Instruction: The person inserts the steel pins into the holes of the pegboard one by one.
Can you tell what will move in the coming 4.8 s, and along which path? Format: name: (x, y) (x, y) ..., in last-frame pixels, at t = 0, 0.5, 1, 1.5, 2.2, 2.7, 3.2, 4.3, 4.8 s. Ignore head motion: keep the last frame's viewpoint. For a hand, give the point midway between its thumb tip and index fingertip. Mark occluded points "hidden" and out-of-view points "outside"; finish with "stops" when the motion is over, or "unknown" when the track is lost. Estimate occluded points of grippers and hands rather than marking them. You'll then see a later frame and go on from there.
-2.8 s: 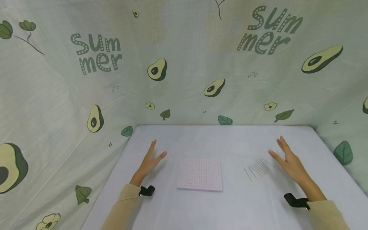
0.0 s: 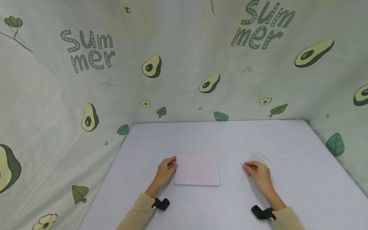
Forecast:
thin steel pin: (244, 168) (244, 168) (244, 168) (243, 167) (242, 168) (243, 167) (238, 160) (214, 156) (197, 159)
right hand: (247, 167) (247, 169) (247, 170) (248, 171) (249, 172) (249, 170) (243, 164) (216, 159) (199, 160)

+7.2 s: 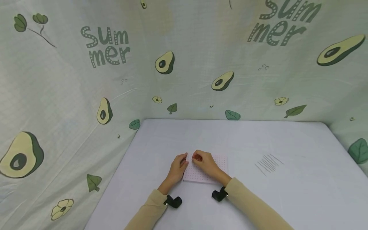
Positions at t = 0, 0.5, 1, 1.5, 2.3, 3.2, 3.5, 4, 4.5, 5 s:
right hand: (193, 161) (198, 159) (212, 153) (231, 151) (257, 159) (266, 167) (266, 168) (266, 170) stops

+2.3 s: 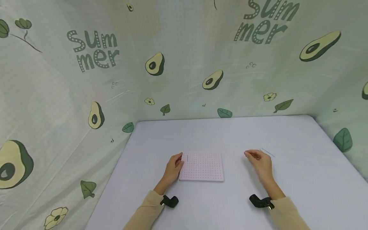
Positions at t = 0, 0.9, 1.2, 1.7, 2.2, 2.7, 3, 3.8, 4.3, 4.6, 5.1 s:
thin steel pin: (252, 163) (252, 163) (252, 163) (252, 163) (252, 162) (251, 162) (252, 160) (248, 151) (237, 150) (229, 149) (213, 150)
right hand: (249, 154) (258, 161) (258, 162) (258, 165) (259, 166) (258, 166) (259, 164) (252, 155) (240, 152) (232, 152) (215, 152)

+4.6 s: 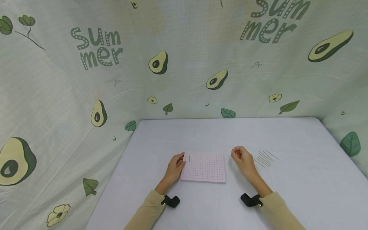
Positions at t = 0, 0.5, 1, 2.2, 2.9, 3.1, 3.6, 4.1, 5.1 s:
thin steel pin: (232, 151) (216, 151) (203, 154) (192, 157) stops
right hand: (235, 154) (218, 153) (205, 156) (192, 159) (193, 160) (196, 157) (205, 150) (219, 145) (246, 147)

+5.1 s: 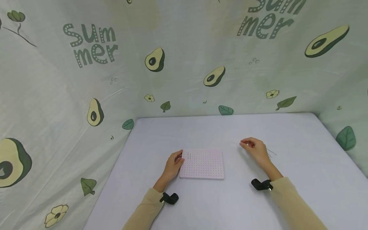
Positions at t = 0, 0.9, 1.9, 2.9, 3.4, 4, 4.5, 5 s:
thin steel pin: (256, 159) (256, 159) (256, 159) (256, 159) (256, 158) (256, 159) (254, 154) (252, 150)
right hand: (244, 144) (261, 155) (261, 159) (262, 161) (262, 161) (262, 161) (260, 157) (256, 153)

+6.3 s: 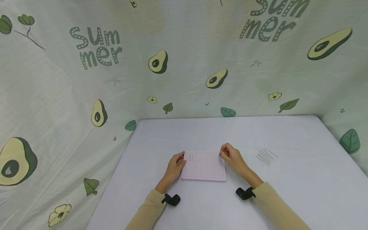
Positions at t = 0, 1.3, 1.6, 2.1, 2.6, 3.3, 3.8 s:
thin steel pin: (220, 152) (196, 156) stops
right hand: (223, 153) (197, 157) (195, 158) (196, 157) (196, 157) (195, 159) (202, 156)

